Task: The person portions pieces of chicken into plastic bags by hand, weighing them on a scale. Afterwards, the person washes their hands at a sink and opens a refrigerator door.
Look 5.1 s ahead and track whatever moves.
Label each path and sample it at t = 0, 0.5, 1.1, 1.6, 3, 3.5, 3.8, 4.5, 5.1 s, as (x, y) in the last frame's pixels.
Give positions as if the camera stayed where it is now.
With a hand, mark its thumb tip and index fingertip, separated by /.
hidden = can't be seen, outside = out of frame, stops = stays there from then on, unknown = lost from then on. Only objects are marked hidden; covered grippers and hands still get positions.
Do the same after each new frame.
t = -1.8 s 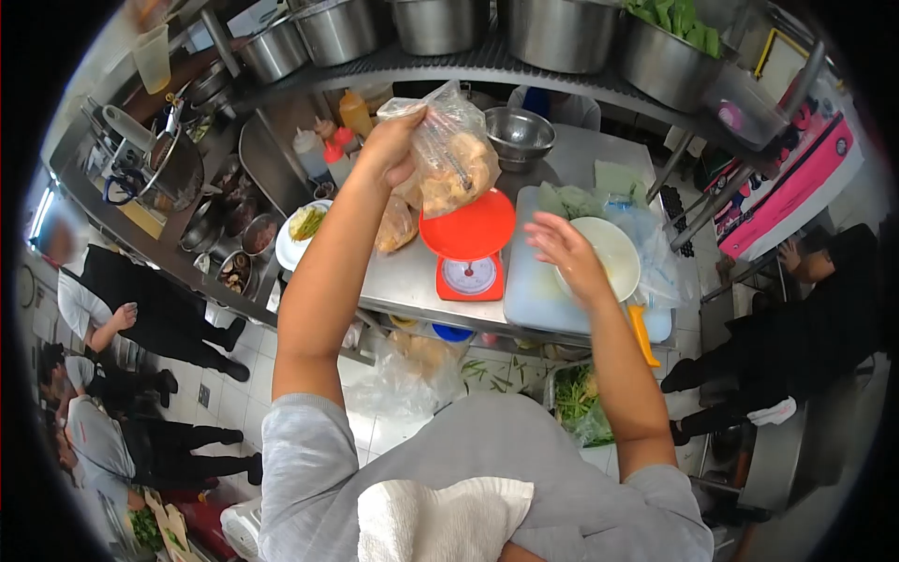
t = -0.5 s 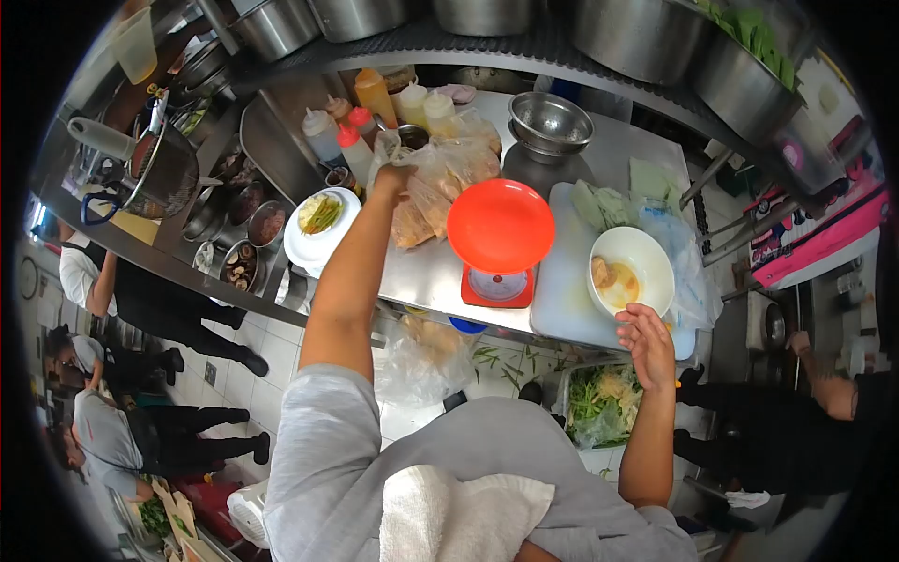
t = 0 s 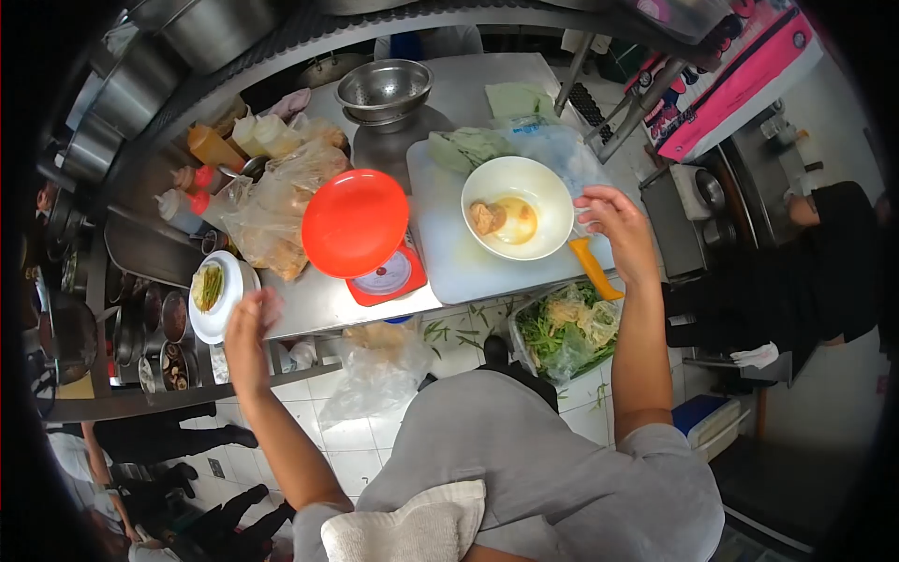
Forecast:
small clear plastic bag: hidden hidden (613, 197) (605, 175) (488, 167) (463, 175) (486, 195) (454, 285) (460, 293)
left hand: (251, 297)/(263, 286) (364, 368)/(361, 359) (470, 330)/(465, 315) (623, 182)/(630, 148) (453, 168)/(499, 157) (422, 180)/(471, 163) (476, 195)/(470, 176) (437, 300)/(440, 302) (435, 271)/(445, 274)
right hand: (592, 199)/(582, 190) (597, 153)/(598, 143) (633, 198)/(633, 202) (645, 189)/(639, 181) (517, 219)/(503, 176) (494, 230)/(483, 187) (504, 196)/(497, 197) (504, 215)/(493, 204) (509, 210)/(500, 198)

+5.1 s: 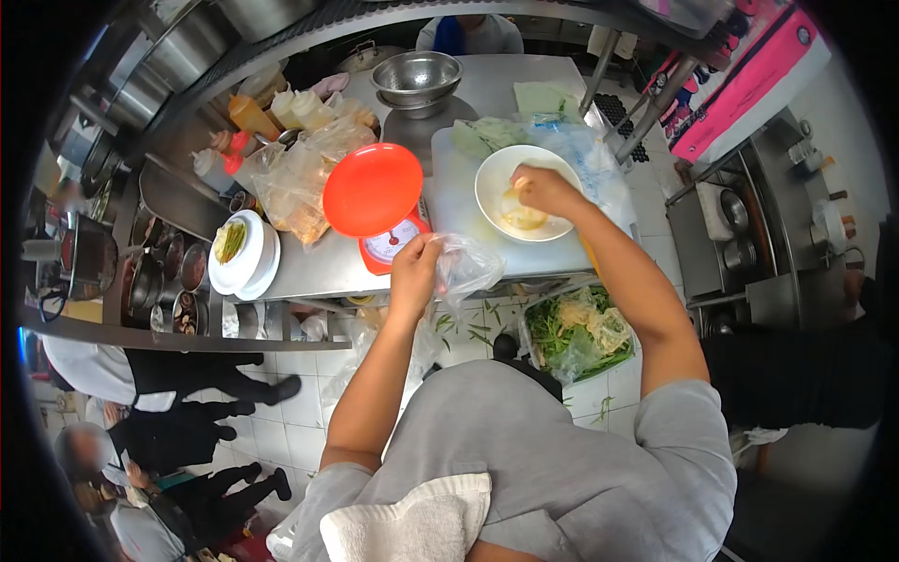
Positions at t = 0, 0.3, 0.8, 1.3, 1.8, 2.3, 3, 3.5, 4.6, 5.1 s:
small clear plastic bag: (464, 267) (471, 266) (459, 272) (312, 269) (324, 260) stops
piece of raw chicken: (514, 194) (486, 239) (397, 257) (320, 274) (331, 249) stops
left hand: (439, 237)/(449, 242) (454, 225)/(464, 232) (432, 240)/(443, 243) (279, 238)/(295, 240) (303, 243)/(294, 241) (381, 327)/(367, 317) (469, 322)/(472, 313) (547, 368)/(546, 362) (585, 399)/(584, 391) unknown
right hand: (520, 194)/(512, 182) (491, 245)/(481, 231) (469, 283)/(466, 265) (581, 206)/(575, 196) (594, 229)/(590, 219) (649, 226)/(645, 216) (652, 362)/(653, 351) (677, 380)/(677, 369) (639, 432)/(637, 426) unknown

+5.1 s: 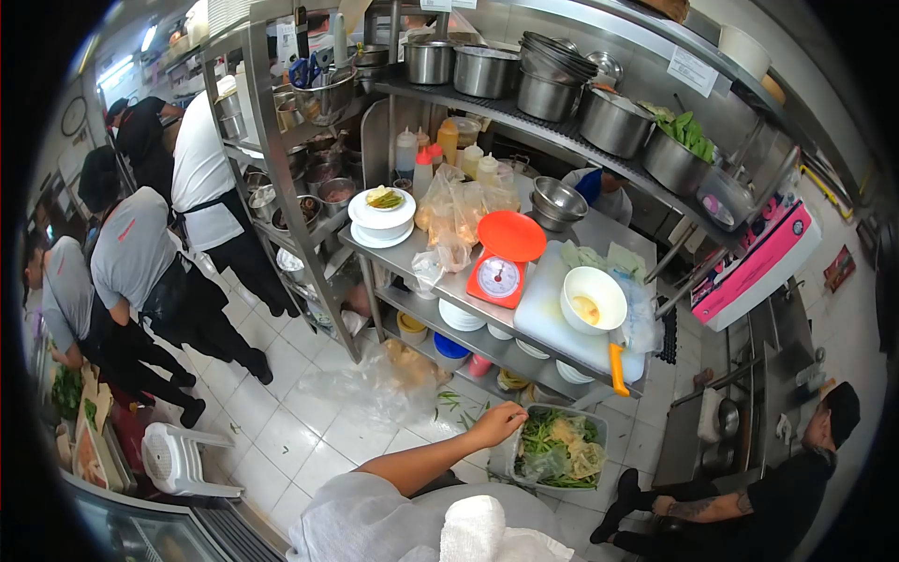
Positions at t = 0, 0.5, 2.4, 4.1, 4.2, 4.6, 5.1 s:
white paper order ticket: (465, 3) hidden outside hidden outside (593, 25) hidden

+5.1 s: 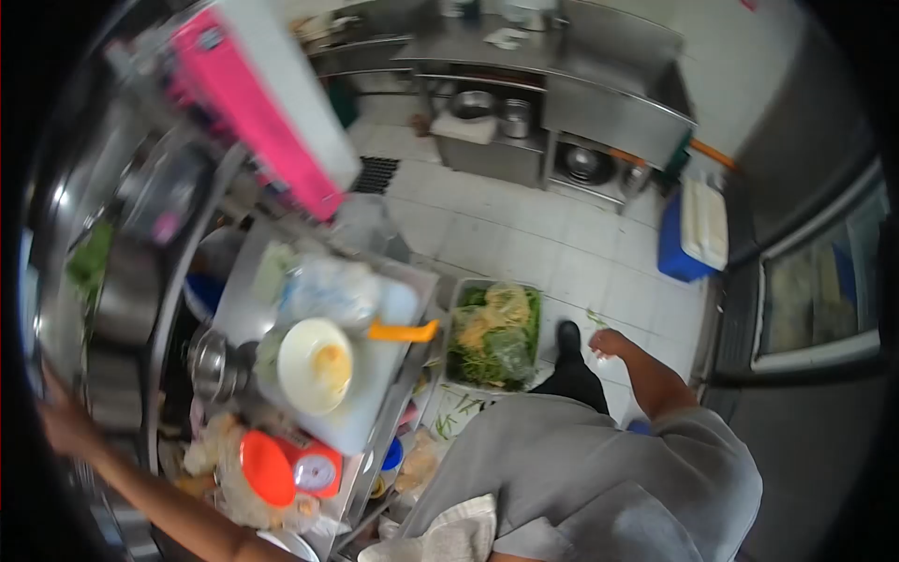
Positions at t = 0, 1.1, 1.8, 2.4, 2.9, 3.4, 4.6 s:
right hand: (591, 345)/(592, 347) (652, 90)/(646, 94) (597, 3)/(595, 11) (593, 3)/(586, 7) (605, 13)/(597, 16) (618, 43)/(616, 48) (839, 274)/(843, 279)

